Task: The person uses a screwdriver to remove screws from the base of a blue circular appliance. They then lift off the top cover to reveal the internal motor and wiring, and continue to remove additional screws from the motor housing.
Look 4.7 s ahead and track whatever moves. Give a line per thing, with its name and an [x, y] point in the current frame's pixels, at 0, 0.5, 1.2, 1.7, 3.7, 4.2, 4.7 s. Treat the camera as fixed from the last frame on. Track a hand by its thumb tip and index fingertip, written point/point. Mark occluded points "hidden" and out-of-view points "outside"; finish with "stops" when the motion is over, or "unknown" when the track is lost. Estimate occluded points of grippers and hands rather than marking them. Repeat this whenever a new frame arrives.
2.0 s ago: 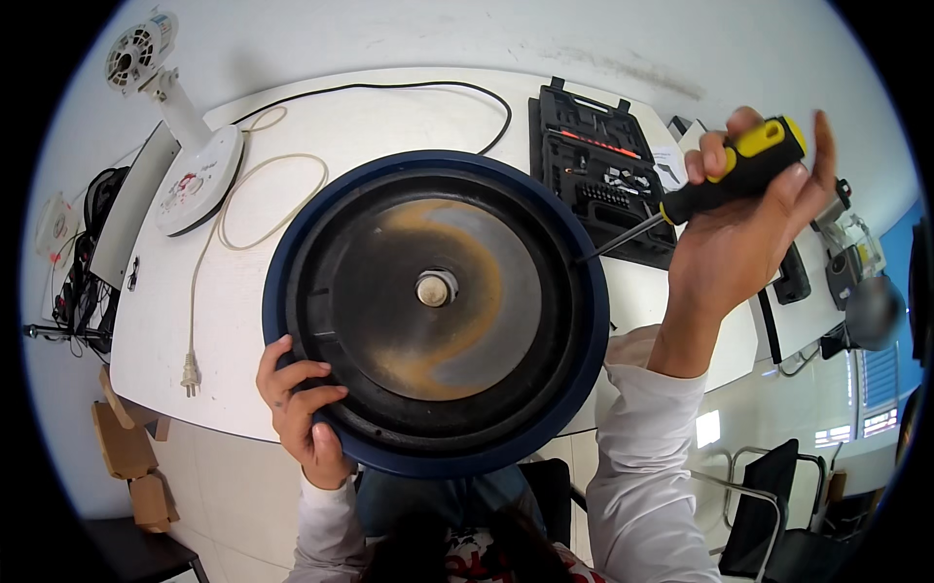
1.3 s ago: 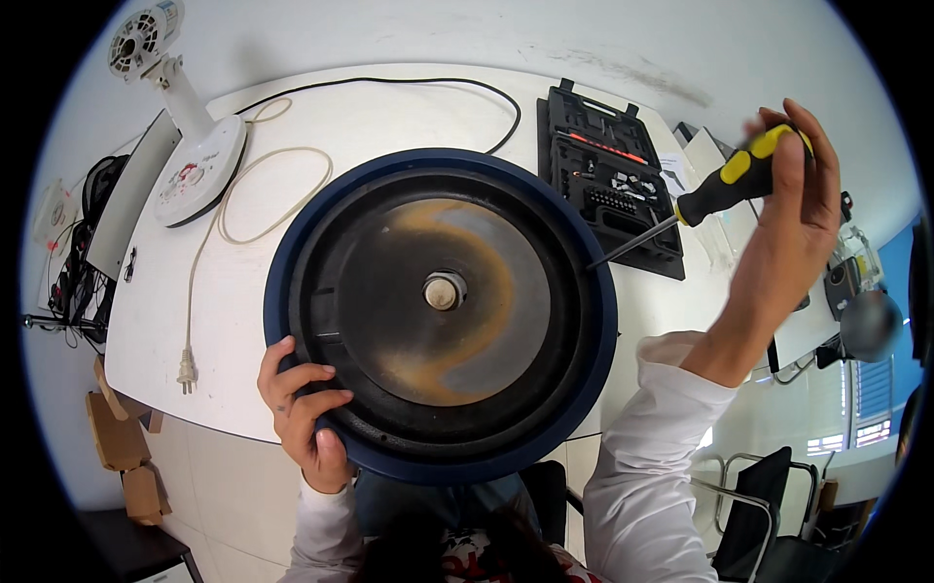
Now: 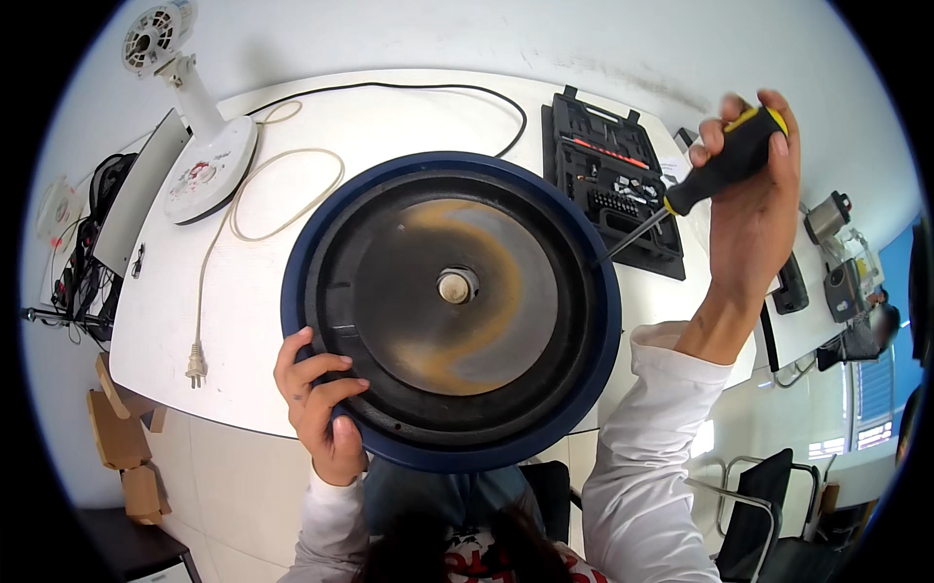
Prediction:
right hand: [784, 129]/[749, 88] [765, 127]/[757, 95] [737, 164]/[768, 109] [742, 154]/[767, 104] [756, 124]/[743, 68] [745, 126]/[755, 145] [723, 135]/[707, 92]

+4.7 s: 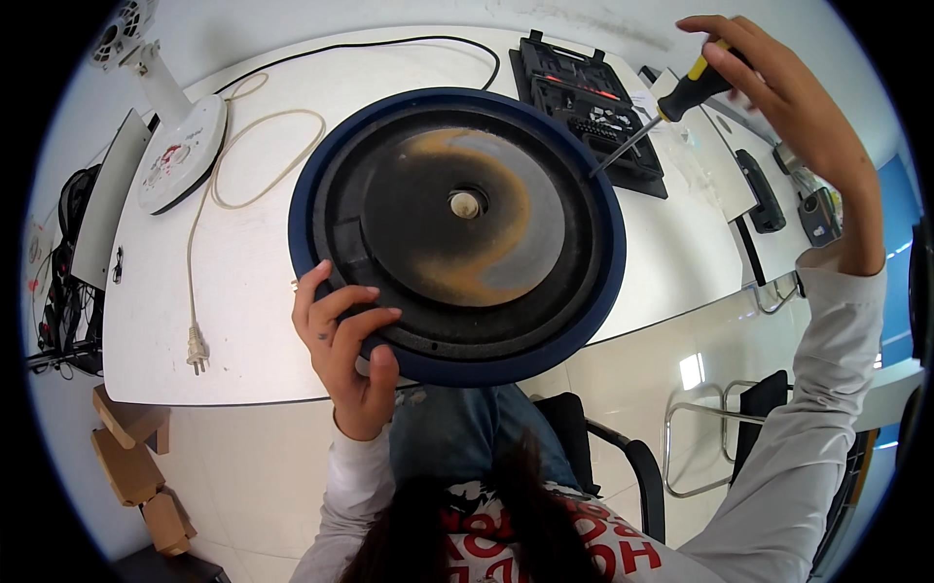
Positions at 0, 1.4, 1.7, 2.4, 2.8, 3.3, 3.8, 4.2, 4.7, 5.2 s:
black and yellow screwdriver: [680, 99] [681, 92] [683, 97] [686, 93] [685, 101] [693, 98] [691, 104] [693, 101] [685, 95] [669, 82]
left hand: [383, 338]/[389, 317] [386, 337]/[393, 317] [385, 338]/[391, 317] [388, 336]/[394, 315] [385, 336]/[391, 316] [388, 335]/[394, 314] [385, 339]/[391, 316] [385, 333]/[389, 306] [564, 188]/[564, 166] [565, 185]/[566, 175]
right hand: [704, 50]/[684, 20] [707, 74]/[682, 23] [711, 83]/[692, 32] [721, 61]/[685, 29] [704, 48]/[686, 26] [723, 84]/[690, 49] [726, 66]/[683, 26] [733, 24]/outside [749, 27]/[724, 6] [731, 28]/[706, 5]

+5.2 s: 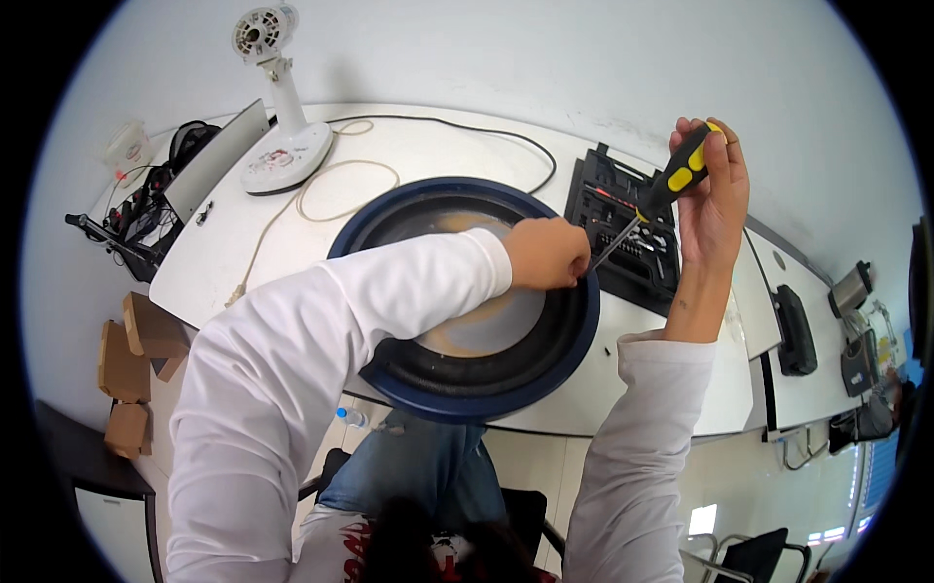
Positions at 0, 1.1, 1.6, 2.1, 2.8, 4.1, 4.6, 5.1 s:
black and yellow screwdriver: [658, 194] [650, 178] [658, 184] [649, 173] [656, 184] [745, 189] [825, 242] hidden
small black screw: hidden hidden hidden hidden [587, 280] [622, 245] hidden hidden
left hand: [568, 285]/[571, 277] [575, 288]/[567, 276] [574, 287]/[564, 275] [570, 289]/[567, 279] [577, 290]/[572, 278] [599, 258]/[597, 251] [618, 336]/[620, 338] [609, 351]/[612, 356]
right hand: [716, 131]/[706, 113] [658, 141]/[686, 92] [674, 150]/[699, 99] [654, 149]/[689, 87] [676, 153]/[694, 99] [786, 176]/[824, 139] [877, 253]/[904, 243] unknown

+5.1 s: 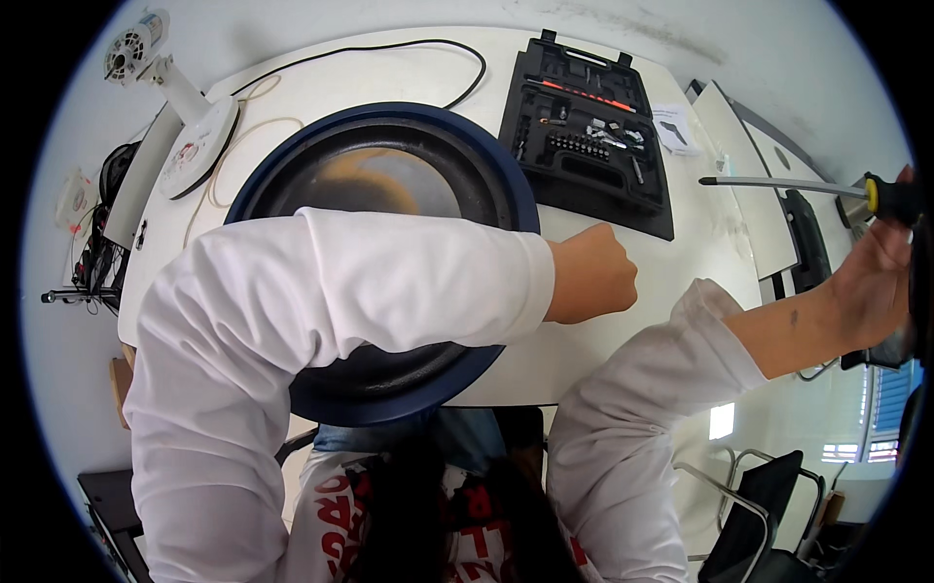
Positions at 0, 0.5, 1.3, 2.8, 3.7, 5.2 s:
black and yellow screwdriver: hidden hidden [871, 212] [855, 191] [854, 190] hidden
left hand: [576, 287]/[579, 295] [563, 293]/[571, 293] [573, 284]/[575, 288] [561, 173]/[570, 177] [551, 148]/[566, 153] [559, 175]/[560, 160]

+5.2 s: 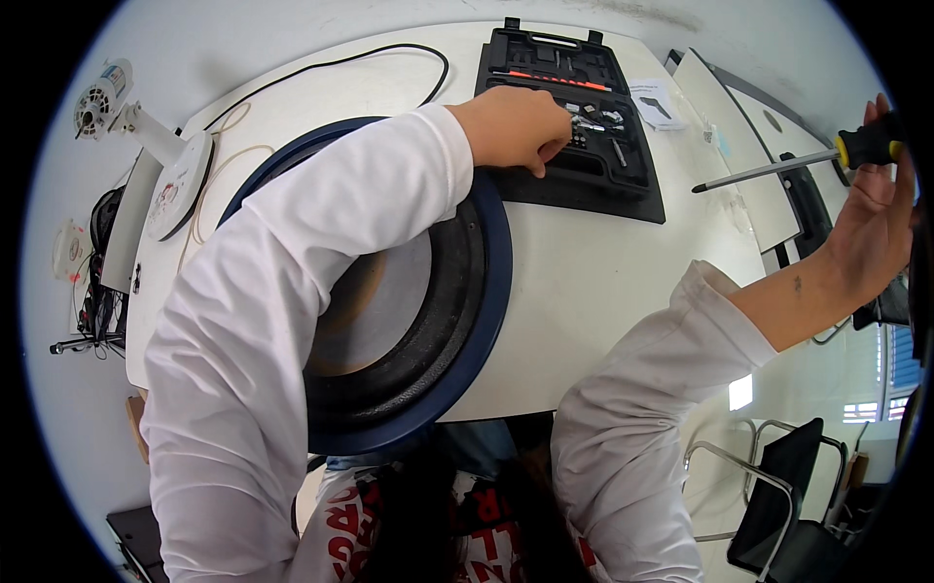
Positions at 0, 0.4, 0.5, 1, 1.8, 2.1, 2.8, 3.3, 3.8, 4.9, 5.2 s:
black and yellow screwdriver: hidden hidden [851, 150] [835, 111] [257, 98] [268, 91] [205, 123] [170, 152] [238, 76] [212, 88] [215, 87]
left hand: [535, 169]/[534, 154] [521, 165]/[529, 145] [519, 156]/[527, 137] [242, 215]/[238, 193] [262, 407]/[279, 368] [265, 408]/[282, 370] [278, 403]/[279, 368] stops

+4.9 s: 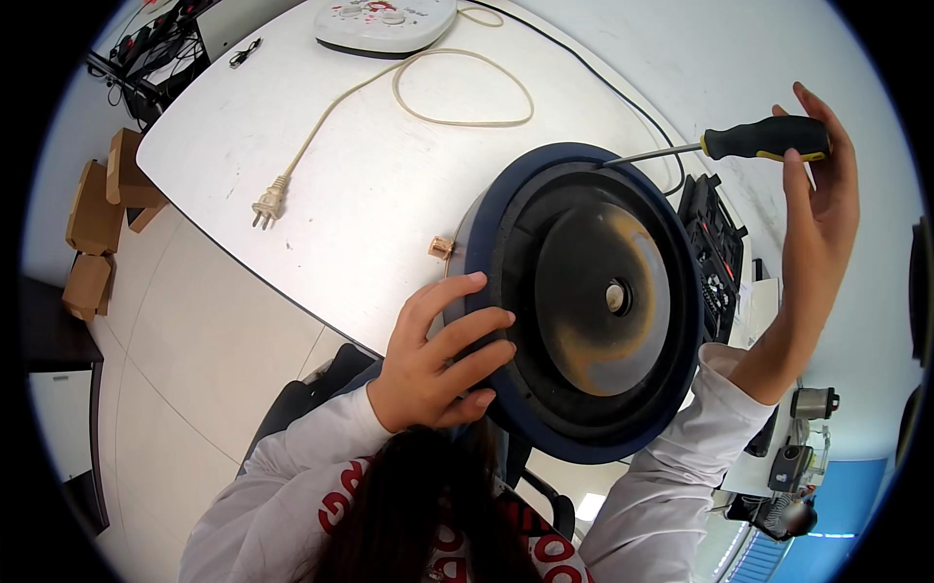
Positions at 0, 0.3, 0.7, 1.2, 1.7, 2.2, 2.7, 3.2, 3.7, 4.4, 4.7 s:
right hand: [784, 137]/[805, 99] [799, 135]/[801, 94] [791, 133]/[810, 90] [793, 126]/[811, 87] [786, 121]/[804, 84] [783, 117]/[804, 86] [788, 121]/[807, 83] [778, 119]/[801, 87] [782, 120]/[805, 88] stops

